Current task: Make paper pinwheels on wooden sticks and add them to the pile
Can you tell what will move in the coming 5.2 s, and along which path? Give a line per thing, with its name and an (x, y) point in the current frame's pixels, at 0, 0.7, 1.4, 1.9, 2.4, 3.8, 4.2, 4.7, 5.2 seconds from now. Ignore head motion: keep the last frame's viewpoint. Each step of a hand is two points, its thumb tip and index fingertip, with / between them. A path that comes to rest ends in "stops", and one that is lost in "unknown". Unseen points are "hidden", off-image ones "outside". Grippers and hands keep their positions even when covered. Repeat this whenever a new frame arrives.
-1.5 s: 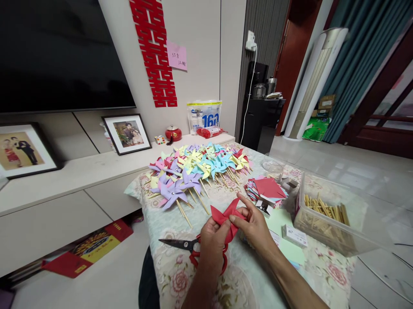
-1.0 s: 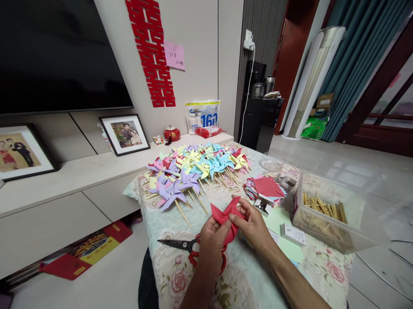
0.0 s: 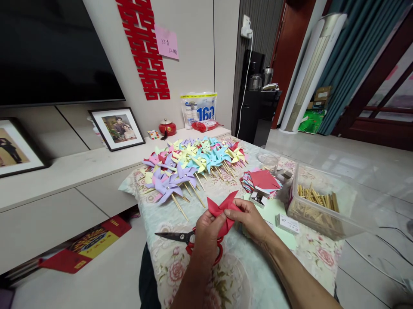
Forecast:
red paper pinwheel: (223, 211) (224, 212) (241, 228) (237, 223) (223, 214) (219, 209) (227, 211) (231, 266) (227, 265)
wooden stick: hidden hidden hidden hidden (314, 193) (221, 247) (224, 247) (217, 217) (217, 217)
left hand: (229, 212)/(227, 209) (230, 212)/(227, 209) (245, 229)/(245, 221) (241, 223)/(239, 220) (225, 212)/(224, 207) (224, 209)/(220, 204) (227, 211)/(226, 209) (202, 207)/(209, 209) (202, 206)/(201, 201)
right hand: (224, 210)/(232, 216) (227, 212)/(234, 217) (319, 189)/(323, 192) (320, 199)/(320, 204) (327, 193)/(326, 197) (229, 211)/(227, 204) (231, 210)/(233, 212) (237, 263)/(229, 256) (231, 266)/(226, 259)

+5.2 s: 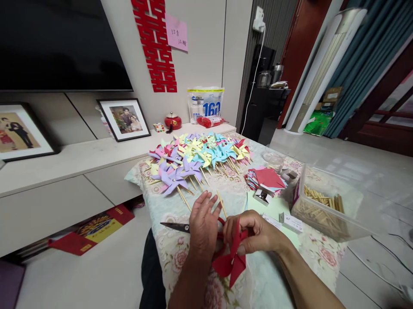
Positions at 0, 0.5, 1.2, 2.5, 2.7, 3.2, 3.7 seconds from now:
red paper pinwheel: (233, 256) (235, 252) (252, 240) (254, 242) (254, 239) (274, 211) (261, 226)
wooden stick: (224, 210) (217, 221) (225, 218) (216, 208) (218, 207) (221, 216) (226, 225)
left hand: (209, 199)/(208, 194) (221, 203)/(219, 196) (232, 213)/(230, 209) (216, 203)/(206, 193) (220, 215)/(226, 198) (221, 221)/(228, 214) (234, 219)/(232, 214)
right hand: (238, 257)/(233, 251) (241, 249)/(235, 243) (255, 233)/(250, 229) (256, 232)/(250, 230) (256, 230)/(250, 228) (270, 201)/(269, 212) (262, 220)/(258, 219)

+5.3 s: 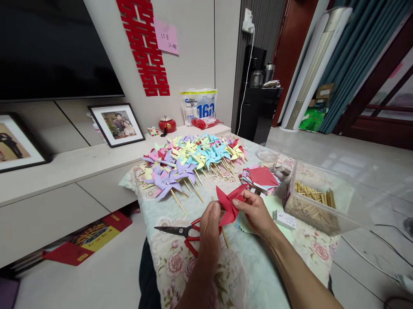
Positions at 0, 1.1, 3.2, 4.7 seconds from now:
wooden stick: hidden hidden (338, 184) (222, 243)
right hand: (233, 201)/(231, 198) (238, 202)/(238, 199) (325, 180)/(323, 182) (240, 211)/(238, 209)

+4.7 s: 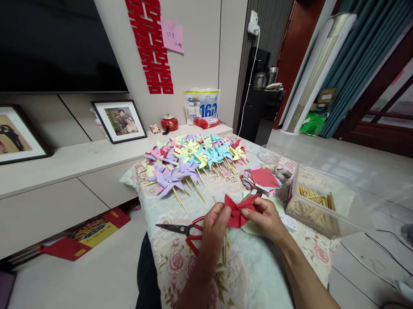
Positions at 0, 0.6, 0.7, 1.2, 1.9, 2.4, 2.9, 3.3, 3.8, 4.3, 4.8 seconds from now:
red paper pinwheel: (239, 210) (236, 254) (233, 250) (229, 263) (239, 233) (251, 224) (257, 226) (257, 225) (255, 224) (254, 224) (254, 220)
wooden stick: (225, 242) (229, 223) (231, 223) (224, 220) (221, 237) (234, 212) (241, 217) stops
left hand: (229, 207)/(234, 209) (215, 203)/(225, 207) (217, 204)/(227, 209) (225, 203)/(223, 197) (226, 206)/(226, 203) (238, 213)/(238, 210) (242, 219)/(245, 213) (243, 222)/(248, 215) (243, 221)/(244, 214) (240, 221)/(244, 215) (240, 222)/(247, 218)
right hand: (243, 211)/(241, 209) (240, 252)/(239, 248) (238, 249)/(237, 245) (234, 262)/(228, 256) (244, 230)/(243, 227) (246, 221)/(244, 222) (249, 218)/(248, 219) stops

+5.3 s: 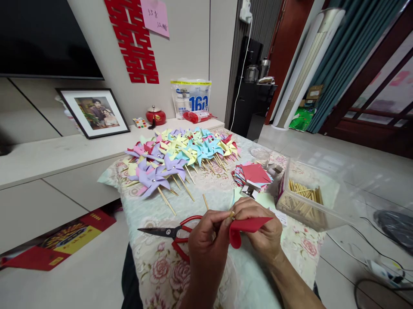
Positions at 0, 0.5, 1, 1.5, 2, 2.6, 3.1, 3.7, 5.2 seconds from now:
red paper pinwheel: (245, 227) (244, 225) (246, 228) (245, 227) (244, 224) (246, 227) (235, 222) (228, 209) (233, 187)
wooden stick: (230, 216) (230, 217) (231, 219) (231, 220) (231, 218) (199, 234) (186, 253) (222, 245) (236, 227)
left hand: (232, 220)/(233, 217) (234, 222)/(233, 217) (231, 225)/(235, 219) (228, 227)/(236, 221) (226, 226)/(234, 221) (224, 227)/(234, 226) (223, 225)/(232, 225) (238, 210)/(229, 220) (242, 196)/(236, 192)
right hand: (241, 219)/(235, 223) (240, 220)/(235, 224) (242, 224)/(236, 224) (242, 223)/(235, 225) (240, 220)/(237, 220) (240, 220)/(236, 220) (238, 216)/(236, 216) (240, 203)/(236, 199) (247, 193)/(245, 190)

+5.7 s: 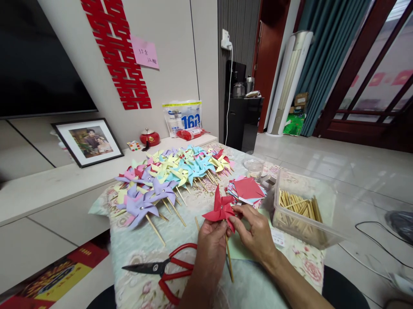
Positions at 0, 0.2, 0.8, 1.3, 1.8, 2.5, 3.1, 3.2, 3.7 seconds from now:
red paper pinwheel: (221, 209) (221, 208) (228, 209) (228, 209) (230, 211) (224, 206) (228, 207) (223, 205) (195, 198)
wooden stick: (228, 255) (228, 255) (232, 254) (232, 254) (233, 254) (230, 251) (231, 257) (229, 254) (211, 227)
left hand: (231, 221)/(225, 213) (232, 221)/(226, 212) (234, 222)/(231, 213) (235, 222)/(231, 214) (236, 224)/(230, 214) (232, 220)/(227, 212) (234, 222)/(229, 215) (230, 220)/(224, 214) (206, 209)/(202, 208)
right hand: (233, 216)/(230, 210) (234, 216)/(231, 209) (240, 213)/(237, 203) (239, 212)/(238, 206) (240, 211)/(238, 206) (236, 211)/(237, 200) (233, 214)/(235, 198) (233, 214)/(235, 198) (220, 239)/(218, 245)

